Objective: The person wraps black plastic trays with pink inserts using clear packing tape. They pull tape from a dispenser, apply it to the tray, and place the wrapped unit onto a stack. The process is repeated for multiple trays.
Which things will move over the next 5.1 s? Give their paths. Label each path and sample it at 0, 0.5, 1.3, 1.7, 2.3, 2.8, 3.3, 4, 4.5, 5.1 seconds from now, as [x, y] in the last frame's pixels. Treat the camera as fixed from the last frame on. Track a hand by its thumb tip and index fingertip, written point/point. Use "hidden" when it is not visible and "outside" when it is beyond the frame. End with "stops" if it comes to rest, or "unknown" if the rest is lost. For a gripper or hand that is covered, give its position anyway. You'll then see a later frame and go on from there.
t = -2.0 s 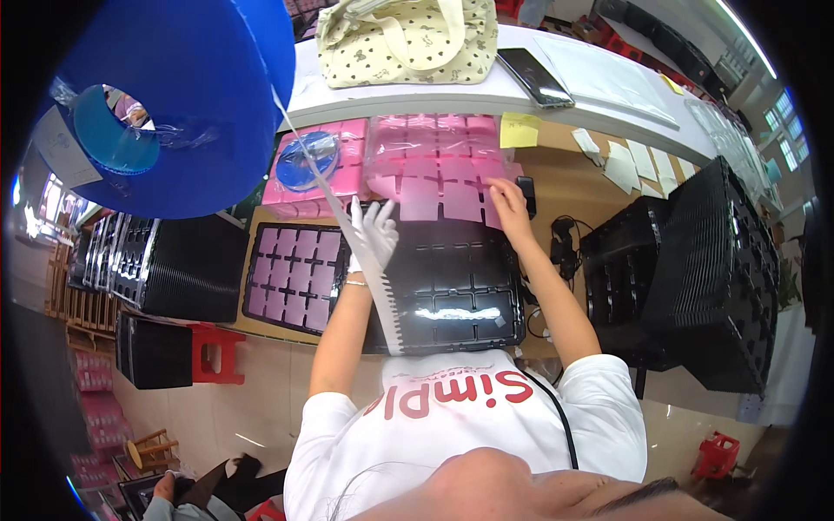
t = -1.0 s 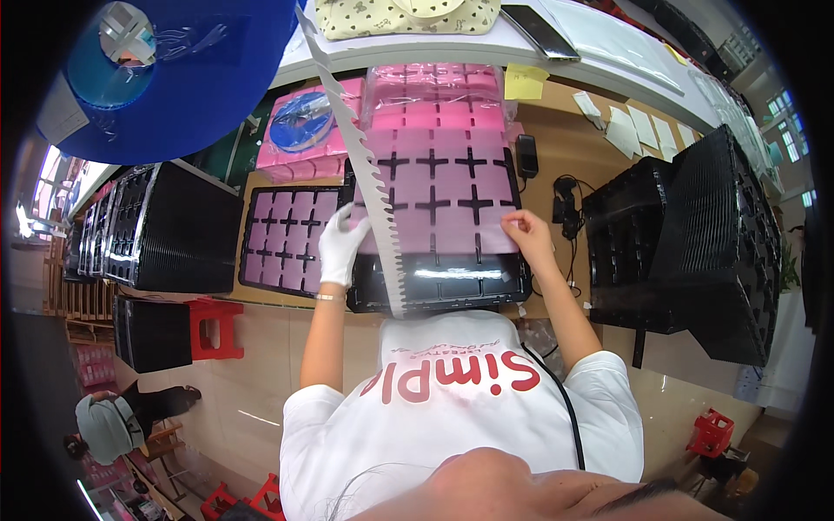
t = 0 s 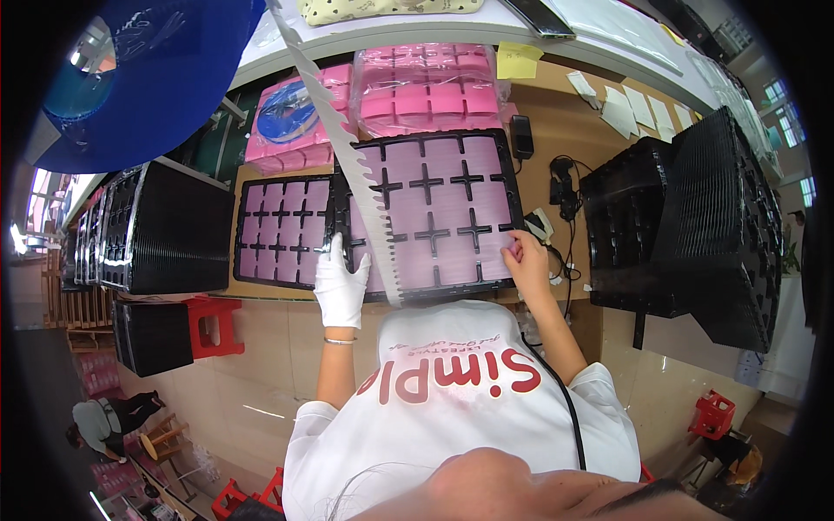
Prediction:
pink foam insert sheet: [430, 212] [435, 214] [431, 210] [430, 213] [363, 202] [289, 241] [282, 233] stops
black plastic tray: [430, 215] [430, 215] [430, 215] [429, 218] [355, 210] [285, 243] [277, 235] [282, 231] stops
left hand: [362, 257]/[336, 236] [379, 183]/[363, 159] [372, 295]/[375, 277] [358, 276]/[341, 257] [274, 254]/[268, 251] [229, 267]/[222, 272] [342, 259]/[333, 234] [339, 257]/[332, 232] [341, 282]/[329, 257] [339, 185]/[326, 173]
right hand: [508, 249]/[516, 233] [480, 169]/[481, 144] [509, 280]/[503, 262] [510, 279]/[508, 260] [548, 229]/[552, 208] [562, 248]/[563, 230] [533, 263]/[541, 244] [514, 264]/[512, 250] [522, 266]/[521, 252] [515, 269]/[514, 255]

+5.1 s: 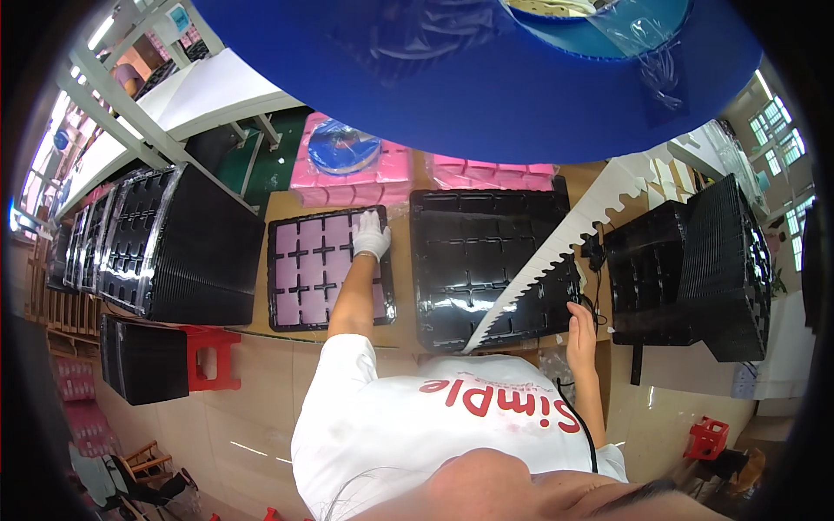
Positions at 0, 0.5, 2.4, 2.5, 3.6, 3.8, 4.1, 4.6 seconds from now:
white notched tape strip: [563, 237] [569, 230] [483, 215] [480, 219] [478, 246] [485, 246] [530, 260] [525, 224]
left hand: [387, 226]/[372, 211] [474, 329]/[480, 315] [406, 303]/[407, 285] [405, 302]/[408, 285] [404, 327]/[406, 318] [406, 318]/[406, 315] [436, 310]/[431, 306] [466, 286]/[465, 285]
right hand: [574, 316]/[570, 304] [515, 289]/[506, 285] [458, 224]/[449, 223] [464, 229]/[452, 229] [443, 314]/[449, 309] [447, 325]/[452, 321] [462, 303]/[455, 299] [495, 289]/[497, 286]

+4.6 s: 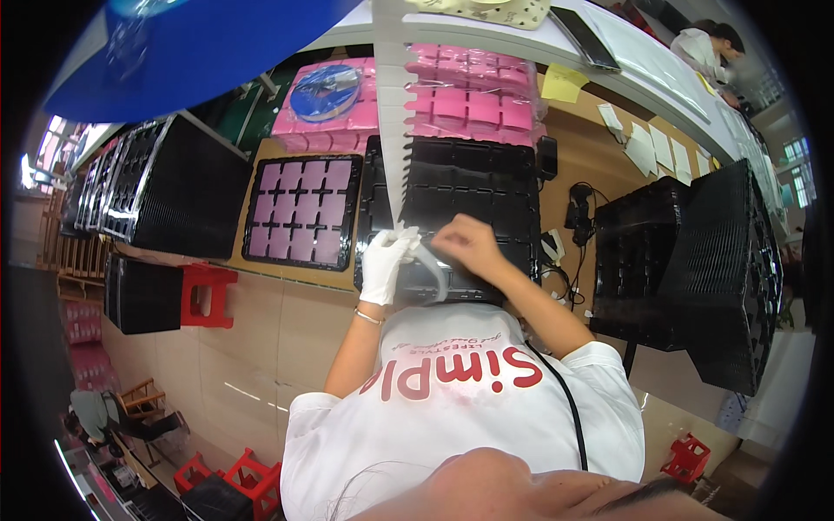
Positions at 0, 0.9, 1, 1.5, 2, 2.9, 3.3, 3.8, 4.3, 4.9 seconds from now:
white notched tape strip: [392, 150] [372, 173] [372, 167] [416, 163] [406, 183] [344, 191] [267, 280] [222, 296] [372, 184] [372, 184]
left hand: [409, 233]/[411, 233] [416, 239]/[412, 232] [417, 237]/[412, 229] [457, 242]/[456, 240] [469, 249]/[467, 250] [397, 261]/[394, 259] [332, 316]/[332, 315] [344, 329]/[342, 328] [349, 350]/[335, 336] [367, 188]/[361, 180]
right hand: [439, 240]/[441, 236] [508, 169]/[512, 168] [511, 181]/[512, 180] [467, 256]/[469, 253] [517, 272]/[523, 270] [588, 339]/[590, 339] [590, 361]/[591, 362] [515, 134]/[514, 124] [481, 127]/[484, 118] [483, 129]/[481, 120]

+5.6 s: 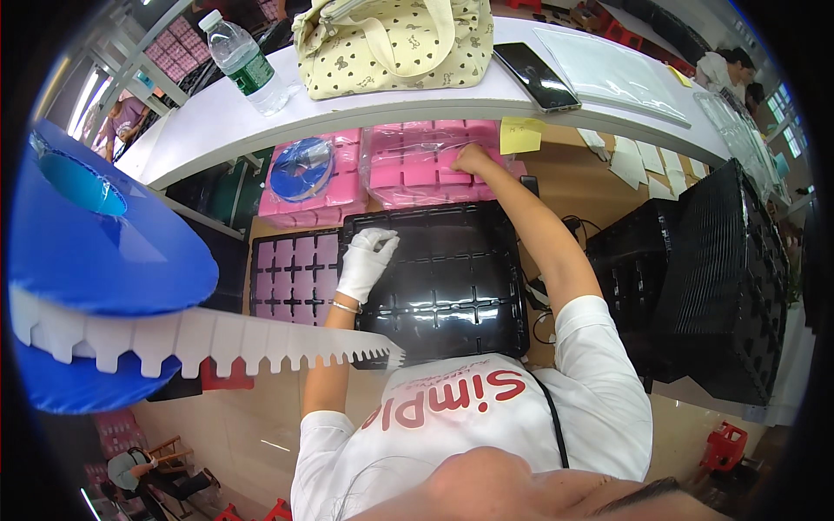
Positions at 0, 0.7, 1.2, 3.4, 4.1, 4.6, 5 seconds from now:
pink foam insert sheet: [424, 169] [426, 183] [429, 192] [440, 282] stops
left hand: [396, 242]/[393, 235] [357, 192]/[388, 190] [366, 206]/[370, 201] [383, 243]/[365, 223] [389, 326]/[395, 309] [373, 358]/[375, 347] [352, 340]/[349, 335]
right hand: [454, 168]/[458, 166] [487, 168]/[485, 160] [487, 187]/[482, 185] [491, 230]/[496, 208] [501, 326]/[488, 306] [514, 353]/[508, 338] [527, 322]/[532, 301]

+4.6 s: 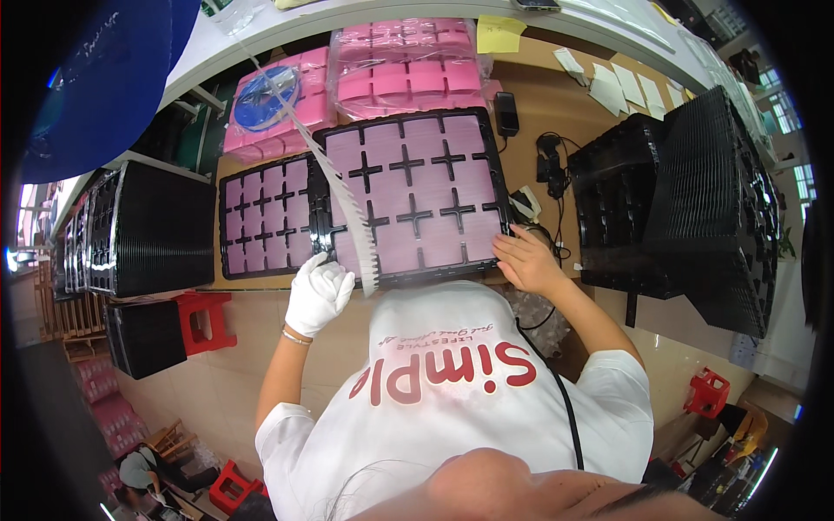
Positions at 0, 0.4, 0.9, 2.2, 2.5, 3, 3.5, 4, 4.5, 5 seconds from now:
black plastic tray: [413, 198] [414, 196] [375, 193] [264, 217] stops
pink foam insert sheet: [413, 195] [414, 194] [377, 189] [264, 216] stops
white notched tape strip: [335, 182] [335, 182] [335, 182] [335, 182] [335, 182] [335, 182] [335, 182] [263, 211] [323, 192] [236, 211]
left hand: [351, 279]/[352, 266] [327, 264]/[324, 260] [297, 241]/[296, 247] [323, 230]/[320, 242] [319, 165]/[306, 157] [326, 196]/[307, 187] [357, 246]/[350, 223] [340, 226]/[344, 220] [339, 241]/[344, 239] [310, 235]/[315, 230]
right hand: [500, 263]/[494, 246] [511, 232]/[514, 211] [528, 219]/[539, 191] [508, 262]/[518, 237] [500, 257]/[506, 228] [180, 514]/[74, 403] outside [384, 276]/[377, 258] [370, 273]/[368, 263] [369, 266]/[370, 259]

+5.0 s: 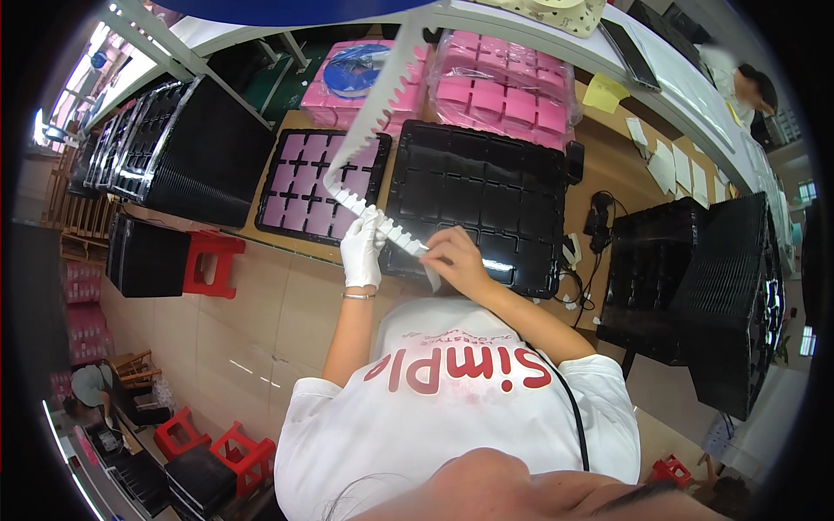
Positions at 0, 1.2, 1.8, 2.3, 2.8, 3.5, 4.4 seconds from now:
white notched tape strip: [345, 156] [365, 153] [345, 167] [362, 186] [350, 182] [387, 164] [402, 143]
left hand: [373, 214]/[377, 210] [383, 220]/[387, 218] [370, 224]/[377, 229] [356, 241]/[362, 242] [360, 240]/[365, 243] [394, 224]/[400, 228] [404, 222]/[407, 229]
right hand: [424, 261]/[427, 255] [444, 195]/[435, 190] [409, 263]/[413, 257] [414, 247]/[420, 244] [414, 256]/[418, 253] [426, 278]/[429, 271] [539, 165]/[545, 165]

